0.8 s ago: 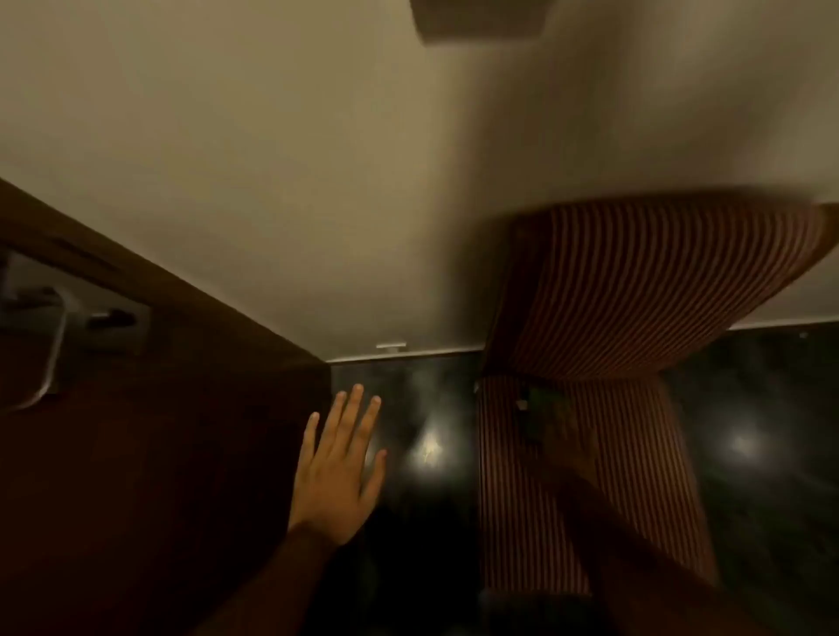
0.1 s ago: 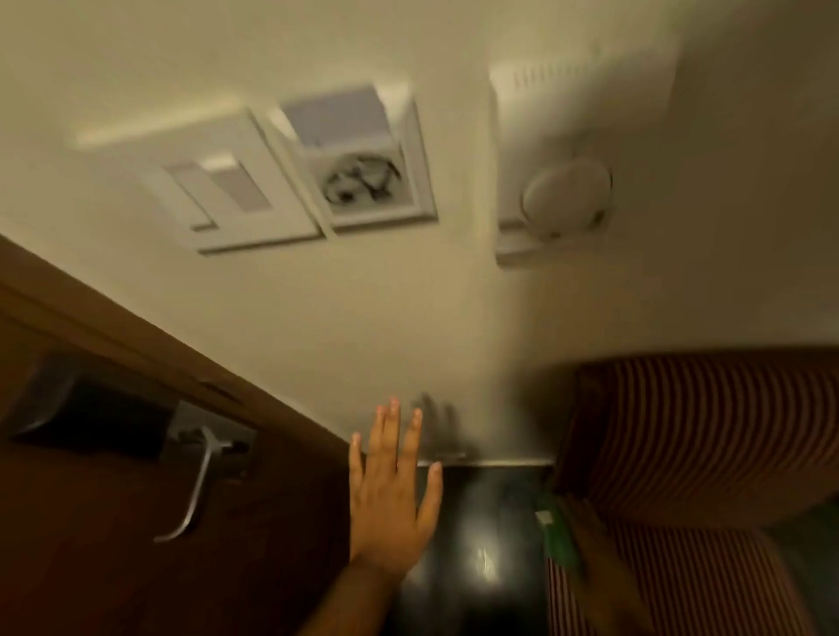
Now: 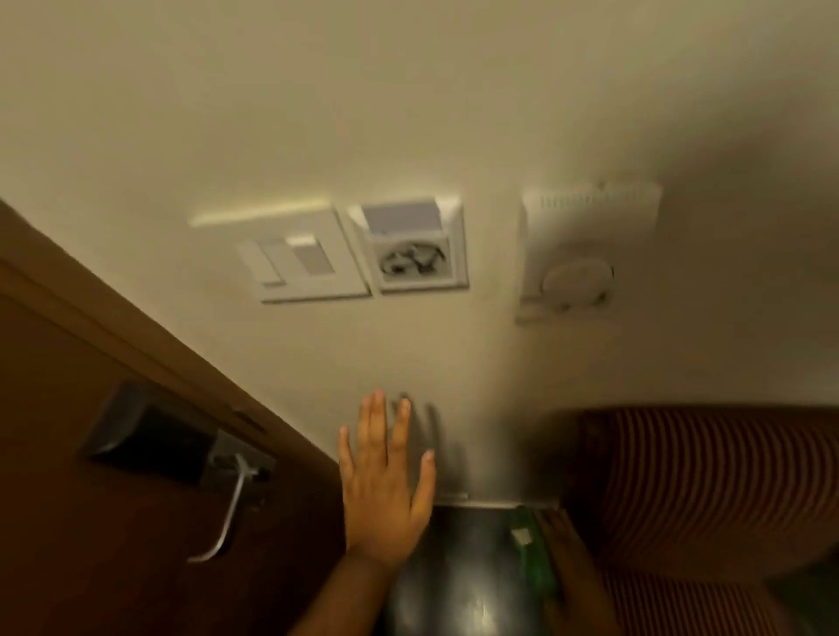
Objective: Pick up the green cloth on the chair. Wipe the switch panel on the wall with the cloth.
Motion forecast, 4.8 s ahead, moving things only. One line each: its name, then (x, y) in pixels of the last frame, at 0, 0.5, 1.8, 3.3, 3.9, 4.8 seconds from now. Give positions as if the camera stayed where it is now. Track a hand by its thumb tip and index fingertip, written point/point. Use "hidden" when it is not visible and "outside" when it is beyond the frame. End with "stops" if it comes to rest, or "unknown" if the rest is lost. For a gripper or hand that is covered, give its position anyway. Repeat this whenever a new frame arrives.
folded green cloth: (532, 551) (453, 373) (380, 337) (368, 327) (371, 324) (322, 309)
left hand: (424, 453)/(393, 396) (279, 29)/outside outside outside outside outside
right hand: (542, 543)/(534, 497) (430, 381)/(458, 314) (357, 334)/(383, 294) (378, 326)/(374, 277) (384, 319)/(387, 267) (327, 308)/(324, 256)

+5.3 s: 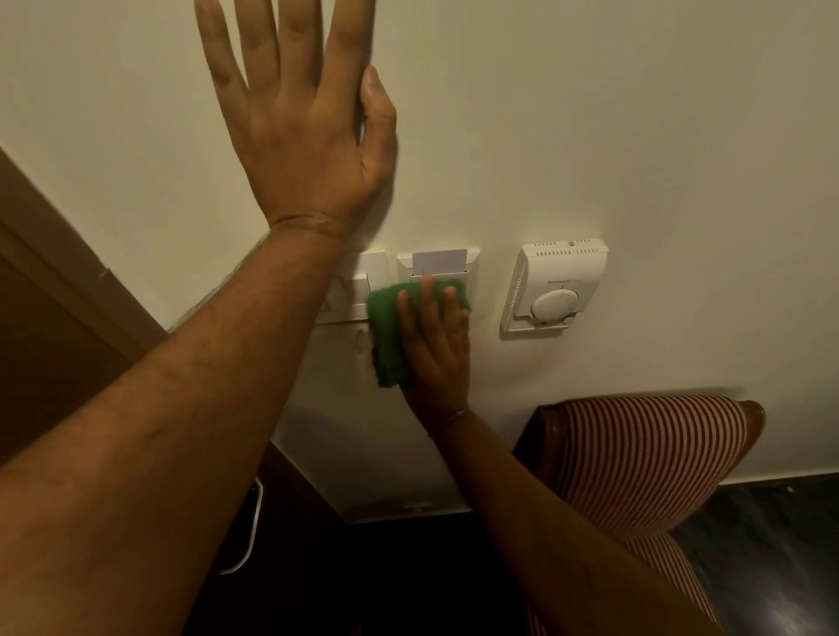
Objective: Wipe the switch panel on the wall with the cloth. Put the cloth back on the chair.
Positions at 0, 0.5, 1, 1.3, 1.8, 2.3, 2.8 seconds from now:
folded green cloth: (401, 328) (429, 323) (440, 328) (379, 342) (604, 273) (579, 557) (563, 572)
left hand: (342, 83)/(290, 40) (355, 69)/outside (334, 64)/outside (326, 73)/outside (375, 178)/(331, 67) (477, 600)/(464, 548) (483, 630)/(467, 585)
right hand: (392, 326)/(424, 288) (419, 319)/(456, 279) (427, 324)/(471, 287) (373, 342)/(378, 302) (567, 279)/(651, 207) (581, 595)/(576, 540) (557, 599)/(557, 555)

